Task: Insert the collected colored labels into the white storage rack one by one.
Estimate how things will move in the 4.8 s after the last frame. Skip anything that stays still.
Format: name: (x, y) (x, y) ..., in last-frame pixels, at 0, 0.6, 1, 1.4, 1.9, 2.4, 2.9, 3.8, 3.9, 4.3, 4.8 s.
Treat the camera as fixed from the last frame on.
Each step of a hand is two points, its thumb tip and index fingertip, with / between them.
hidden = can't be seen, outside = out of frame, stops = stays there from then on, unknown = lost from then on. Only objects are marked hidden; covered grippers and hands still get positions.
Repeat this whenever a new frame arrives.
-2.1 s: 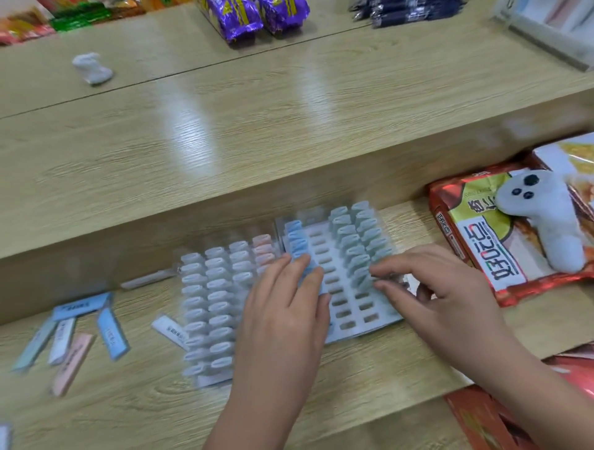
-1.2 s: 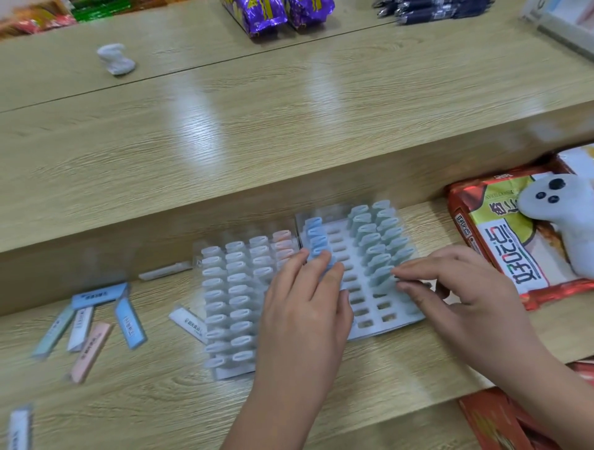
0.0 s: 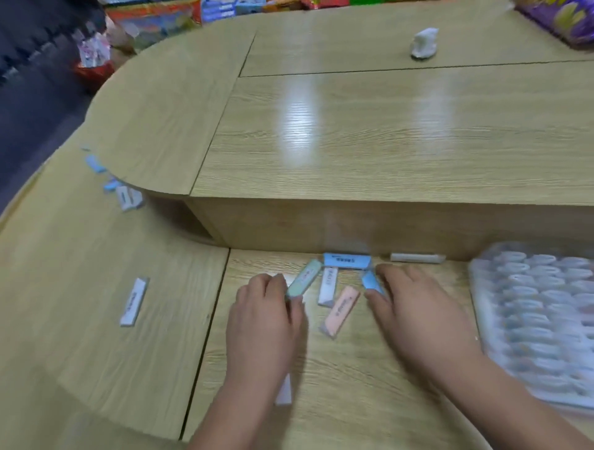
green label: (304, 278) (343, 279) outside outside outside outside outside outside outside hidden hidden
blue label: (372, 282) (437, 317) outside outside outside outside stops
white label: (476, 320) (476, 320) (476, 320) (476, 320) (476, 320) (476, 320) (476, 320) (476, 320) (476, 320) (444, 311) (413, 302)
left hand: (298, 300)/(287, 288) (336, 281)/(344, 271) outside outside outside outside outside outside outside (592, 318)/(585, 287) (346, 314)/(328, 308)
right hand: (366, 285)/(372, 265) (436, 302)/(438, 280) outside outside outside outside outside outside outside outside (413, 296)/(419, 288)

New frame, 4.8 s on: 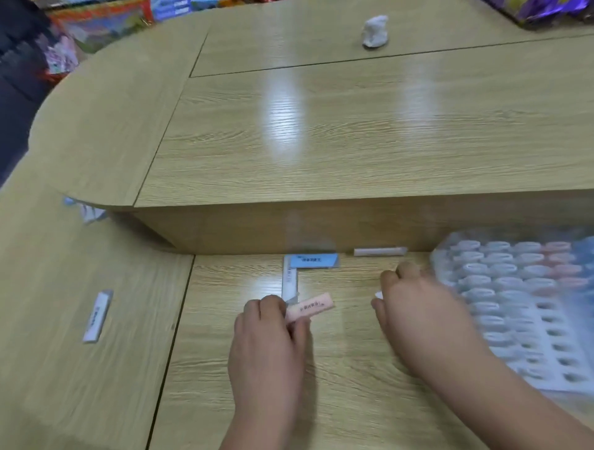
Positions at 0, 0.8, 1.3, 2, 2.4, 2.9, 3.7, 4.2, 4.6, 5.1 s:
pink label: (309, 307) (488, 289) outside (556, 292) hidden hidden hidden hidden hidden hidden
white label: (380, 296) outside outside outside outside (572, 294) hidden hidden hidden hidden
white label: (290, 279) (290, 279) (290, 279) (290, 279) (290, 279) (290, 279) (290, 279) (289, 281) (288, 289) (559, 312)
white label: (380, 251) (380, 251) (380, 251) (380, 251) (380, 251) (380, 251) (370, 253) (369, 282) (365, 304) outside
left hand: (307, 315)/(290, 310) (474, 282)/(480, 269) outside (533, 340)/(576, 316) (520, 295)/(510, 270) (520, 303)/(505, 277) (297, 305)/(282, 285) (288, 299)/(277, 295) (273, 295)/(275, 288) (542, 306)/(556, 279)
right hand: (374, 292)/(381, 283) outside outside outside outside (582, 298)/(569, 285) (387, 271)/(376, 256) (390, 309)/(370, 281) (368, 304)/(358, 296) outside

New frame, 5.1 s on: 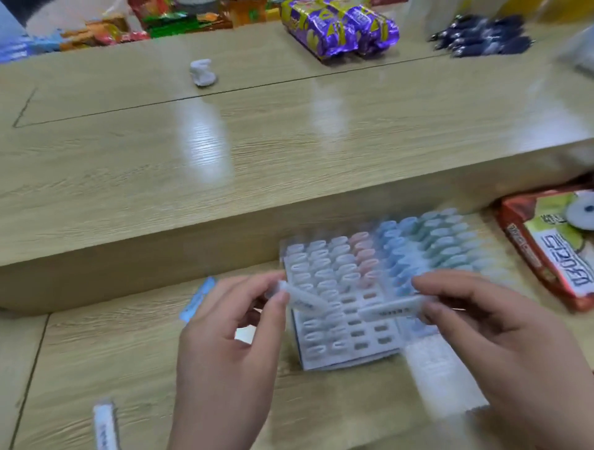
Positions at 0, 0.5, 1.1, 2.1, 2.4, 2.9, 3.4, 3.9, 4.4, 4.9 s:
white label: (303, 297) (356, 291) hidden hidden hidden hidden hidden hidden hidden hidden
white label: (394, 308) (367, 285) (349, 288) hidden hidden hidden hidden hidden hidden hidden
blue label: (198, 299) (198, 299) (198, 299) (194, 312) (195, 326) (334, 298) (439, 284) (463, 271) (475, 257) (414, 231)
white label: (106, 427) (106, 427) (106, 427) (104, 427) (94, 414) (226, 328) (370, 297) (365, 309) hidden hidden
left hand: (285, 296)/(289, 272) (357, 295)/(359, 280) (353, 307)/(360, 308) (118, 402)/(89, 391) (110, 401)/(102, 401) (230, 328)/(223, 311) (364, 302)/(371, 301) (360, 316)/(364, 317) (375, 306)/(373, 295) (428, 288)/(410, 258)
right hand: (430, 314)/(416, 287) (395, 283)/(387, 269) (377, 301)/(357, 284) (204, 304)/(183, 294) (201, 318)/(191, 312) (350, 297)/(329, 269) (453, 293)/(459, 269) (492, 275)/(488, 255) (496, 262)/(500, 243) (430, 230)/(422, 221)

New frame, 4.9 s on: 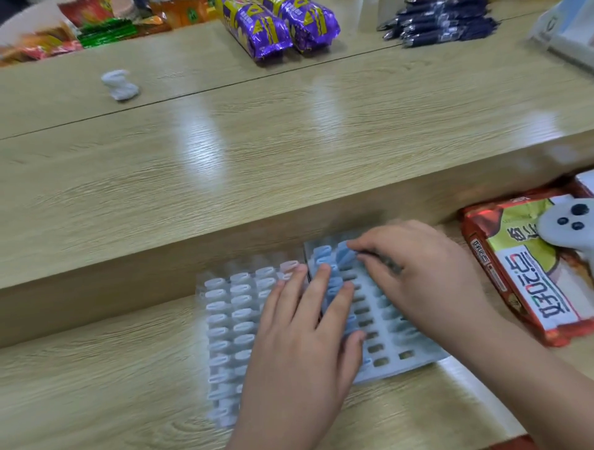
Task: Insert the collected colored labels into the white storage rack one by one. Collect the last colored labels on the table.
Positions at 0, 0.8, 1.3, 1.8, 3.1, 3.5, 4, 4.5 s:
left hand: (354, 328)/(344, 288) (354, 329)/(346, 288) outside unknown
right hand: (362, 256)/(353, 246) (366, 265)/(350, 248) outside unknown

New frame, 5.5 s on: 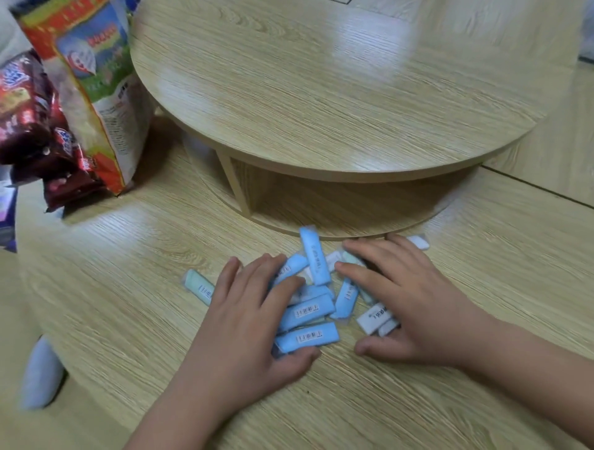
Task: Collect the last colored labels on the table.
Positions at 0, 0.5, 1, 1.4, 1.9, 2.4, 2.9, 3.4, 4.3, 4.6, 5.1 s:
bunch of mostly blue labels: (304, 309) (325, 313) (325, 316) (318, 308) (316, 292) (324, 285) (220, 319) (225, 323) (185, 303) (105, 291) (113, 270)
bunch of mostly white labels: (376, 315) (391, 314) (400, 312) (397, 299) (403, 287) (397, 281) (354, 260) (332, 260) (194, 229) (195, 242) (174, 244)
left hand: (316, 351)/(299, 282) (342, 352)/(330, 278) (334, 348)/(308, 301) (330, 335)/(299, 281) (309, 325)/(307, 270) (305, 313)/(300, 283) (232, 345)/(209, 310) (225, 340)/(217, 309) (181, 323)/(168, 296) (116, 306)/(92, 319) (123, 282)/(100, 293)
right hand: (348, 344)/(338, 265) (362, 332)/(354, 273) (384, 346)/(371, 261) (391, 316)/(389, 266) (392, 311)/(397, 274) (379, 306)/(383, 274) (349, 281)/(343, 259) (329, 277)/(338, 262) (189, 246)/(207, 238) (184, 263)/(207, 249) (183, 252)/(188, 247)

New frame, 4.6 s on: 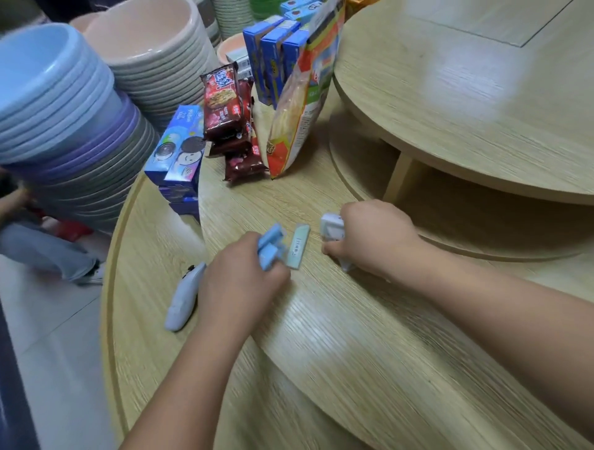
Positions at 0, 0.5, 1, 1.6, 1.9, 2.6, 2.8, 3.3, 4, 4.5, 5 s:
bunch of mostly blue labels: (271, 247) (271, 234) (272, 233) (251, 232) (257, 235) (297, 243) (298, 242) (360, 259) hidden hidden hidden
bunch of mostly white labels: (333, 227) (319, 224) (328, 250) (303, 241) (322, 239) (345, 243) (341, 241) (438, 264) hidden hidden hidden
green label: (298, 246) (298, 246) (298, 246) (303, 260) (310, 249) (323, 238) (322, 238) (392, 249) hidden hidden hidden
left hand: (277, 260)/(261, 265) (277, 245)/(262, 248) (281, 247)/(262, 242) (257, 243)/(240, 240) (261, 249)/(246, 247) (303, 253)/(287, 251) (302, 250)/(286, 249) (374, 269)/(358, 272) unknown
right hand: (324, 242)/(348, 234) (327, 232)/(339, 228) (328, 262)/(329, 246) (311, 249)/(289, 239) (330, 251)/(329, 237) (347, 250)/(352, 240) (342, 250)/(347, 239) (420, 281)/(450, 289) unknown

